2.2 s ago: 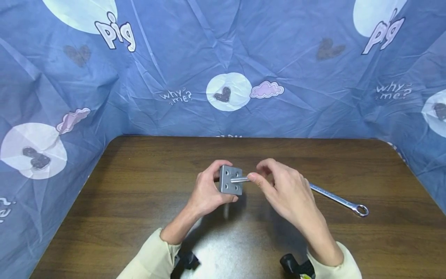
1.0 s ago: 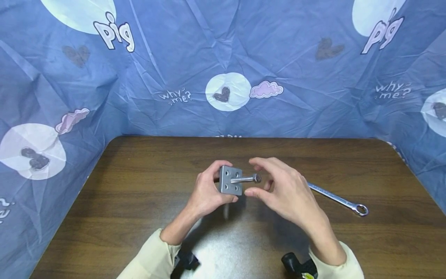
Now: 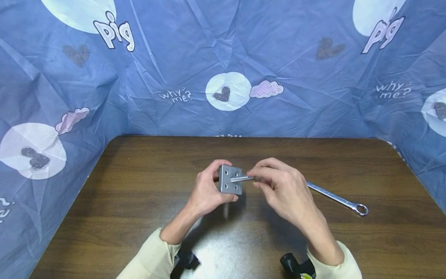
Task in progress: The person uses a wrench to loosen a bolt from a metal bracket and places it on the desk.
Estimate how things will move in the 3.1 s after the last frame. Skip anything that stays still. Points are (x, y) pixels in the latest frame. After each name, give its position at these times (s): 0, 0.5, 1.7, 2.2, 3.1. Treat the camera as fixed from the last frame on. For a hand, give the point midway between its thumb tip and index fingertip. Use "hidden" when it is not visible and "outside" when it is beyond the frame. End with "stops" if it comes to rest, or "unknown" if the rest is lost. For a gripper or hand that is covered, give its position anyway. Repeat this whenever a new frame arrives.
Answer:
square metal bracket with holes: (230, 180) (230, 180) (228, 177) (218, 172) (208, 176)
silver bolt: (244, 178) (243, 179) (255, 171) (260, 163) (252, 174)
left hand: (232, 180) (232, 180) (229, 177) (219, 173) (208, 176)
right hand: (248, 176) (249, 173) (258, 170) (263, 162) (252, 172)

